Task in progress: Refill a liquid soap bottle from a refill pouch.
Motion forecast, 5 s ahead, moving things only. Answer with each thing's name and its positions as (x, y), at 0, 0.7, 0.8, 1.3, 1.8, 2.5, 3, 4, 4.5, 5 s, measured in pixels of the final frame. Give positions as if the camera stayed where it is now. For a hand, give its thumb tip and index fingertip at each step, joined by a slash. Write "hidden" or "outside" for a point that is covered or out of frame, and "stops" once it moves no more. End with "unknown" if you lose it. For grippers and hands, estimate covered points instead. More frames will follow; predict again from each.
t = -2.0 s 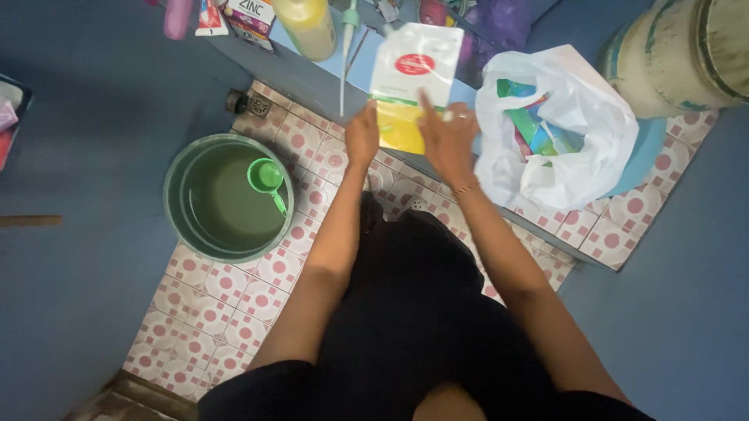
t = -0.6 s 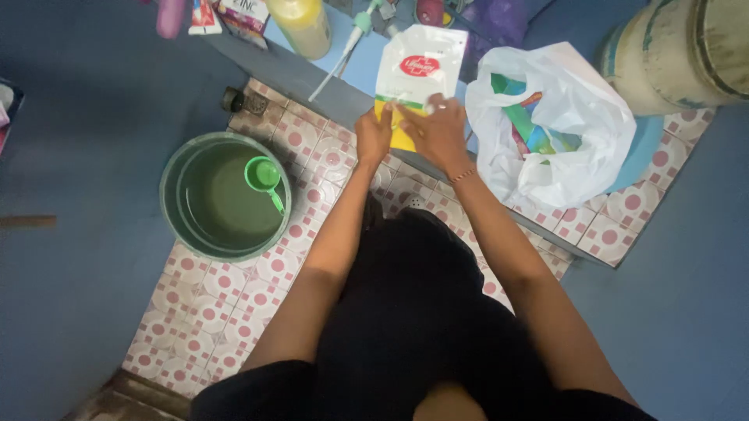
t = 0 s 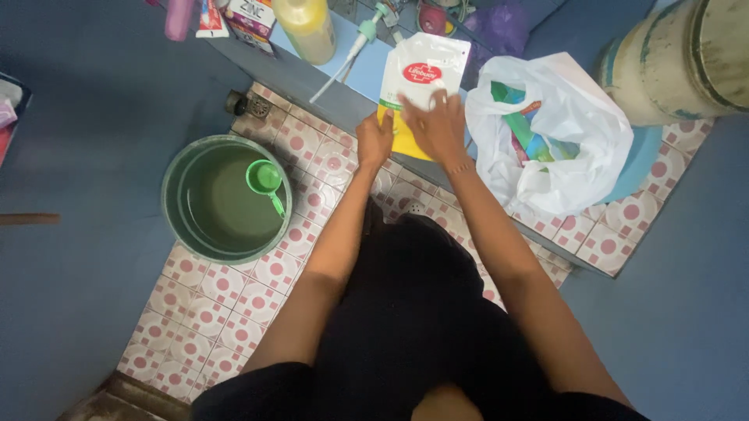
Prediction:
left hand: (390, 110)/(387, 116) (388, 115)/(385, 123) (387, 115)/(387, 123) (391, 115)/(389, 119) (391, 124)/(393, 120) (403, 125)/(402, 133) (391, 114)/(400, 124) (392, 110)/(393, 120) stops
right hand: (405, 115)/(400, 96) (414, 126)/(406, 108) (408, 127)/(399, 109) (430, 105)/(428, 82) (442, 104)/(440, 87) (401, 110)/(393, 94) (392, 126)/(384, 105) (426, 131)/(423, 117) (437, 119)/(435, 103) (443, 103)/(449, 81)

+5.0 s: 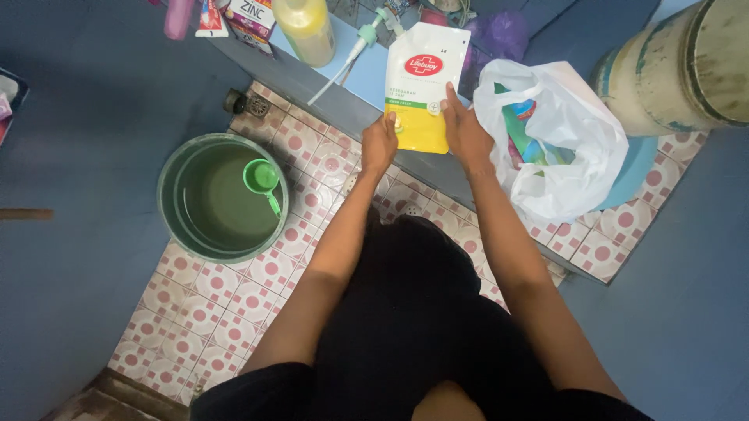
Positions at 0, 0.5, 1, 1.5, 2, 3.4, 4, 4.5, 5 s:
left hand: (392, 112)/(394, 121) (389, 111)/(389, 121) (388, 111)/(388, 121) (390, 111)/(390, 119) (390, 111)/(389, 121) (387, 110)/(386, 121) (390, 107)/(385, 117) (391, 110)/(390, 124) (408, 110)/(398, 116)
right hand: (443, 104)/(449, 83) (404, 160)/(402, 140) (409, 153)/(407, 133) (418, 147)/(417, 129) (425, 142)/(424, 127) (427, 144)/(421, 130) (431, 124)/(428, 112) (413, 115)/(467, 74) (416, 110)/(447, 76)

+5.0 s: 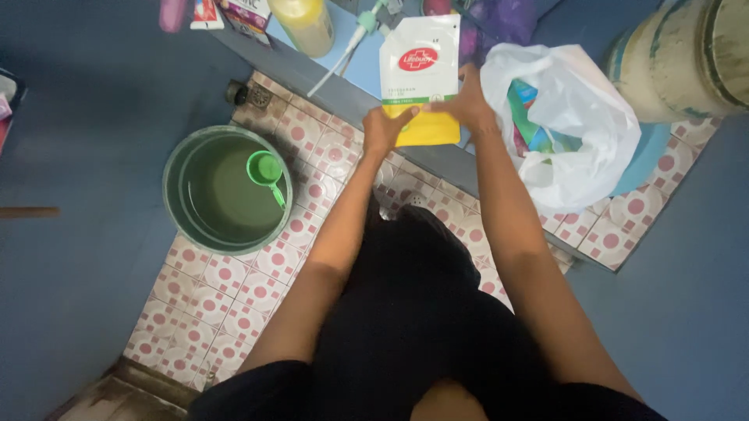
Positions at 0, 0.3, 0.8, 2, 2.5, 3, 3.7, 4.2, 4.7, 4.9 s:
left hand: (417, 109)/(406, 115) (417, 112)/(407, 119) (418, 117)/(402, 124) (410, 133)/(414, 130) (420, 134)/(413, 129) (405, 115)/(407, 120) (385, 94)/(391, 108) (386, 93)/(389, 103) (409, 112)/(402, 107) (414, 121)/(407, 108)
right hand: (425, 109)/(457, 72) (439, 89)/(458, 85) (414, 100)/(451, 68) (423, 105)/(432, 83) (421, 105)/(428, 82) (420, 106)/(427, 82) (397, 110)/(390, 95) (397, 98)/(394, 74) (418, 129)/(459, 79) (418, 129)/(456, 73)

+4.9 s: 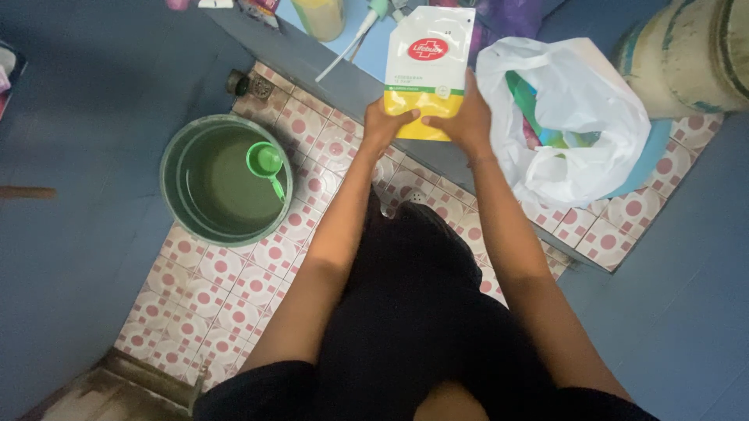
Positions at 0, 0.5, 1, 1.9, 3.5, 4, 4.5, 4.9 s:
white and yellow Lifebuoy refill pouch: (426, 72) (429, 85) (432, 87) (441, 83) outside outside stops
left hand: (418, 112)/(411, 98) (412, 120)/(408, 111) (414, 120)/(412, 109) (409, 129)/(413, 117) outside outside outside outside
right hand: (422, 120)/(462, 65) (445, 82)/(475, 52) (463, 58)/(479, 55) (472, 47)/(472, 37) outside outside outside outside

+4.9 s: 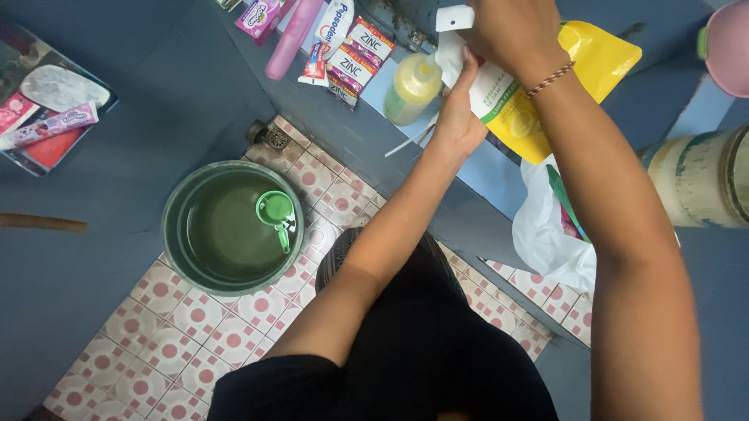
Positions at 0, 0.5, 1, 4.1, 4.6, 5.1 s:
white and yellow Lifebuoy refill pouch: (518, 74) (520, 71) (513, 70) (510, 46) (496, 34) (455, 12)
left hand: (469, 55)/(485, 42) (468, 53)/(485, 45) (466, 52)/(479, 43) (417, 14)/(411, 9) (411, 14)/(407, 3) outside/(403, 8)

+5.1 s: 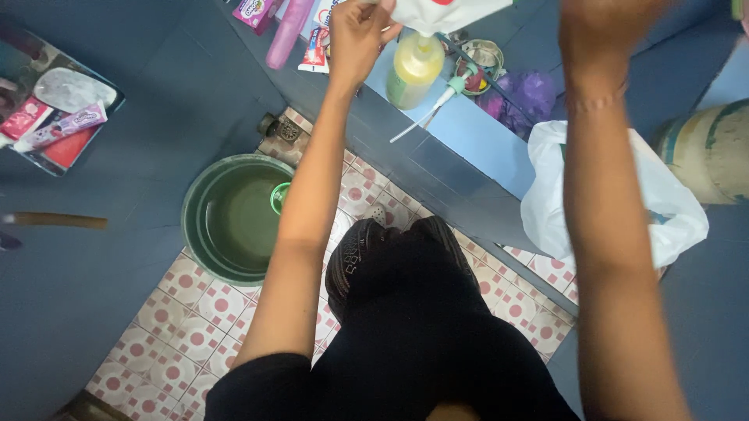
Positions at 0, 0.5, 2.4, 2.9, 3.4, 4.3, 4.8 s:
white and yellow Lifebuoy refill pouch: (451, 11) (430, 19) (421, 15) stops
right hand: outside (466, 16)/(464, 27) (458, 1)/(464, 11) (455, 3)/(459, 18) (455, 1)/(462, 15) outside/(457, 15) (437, 3)/(438, 13)

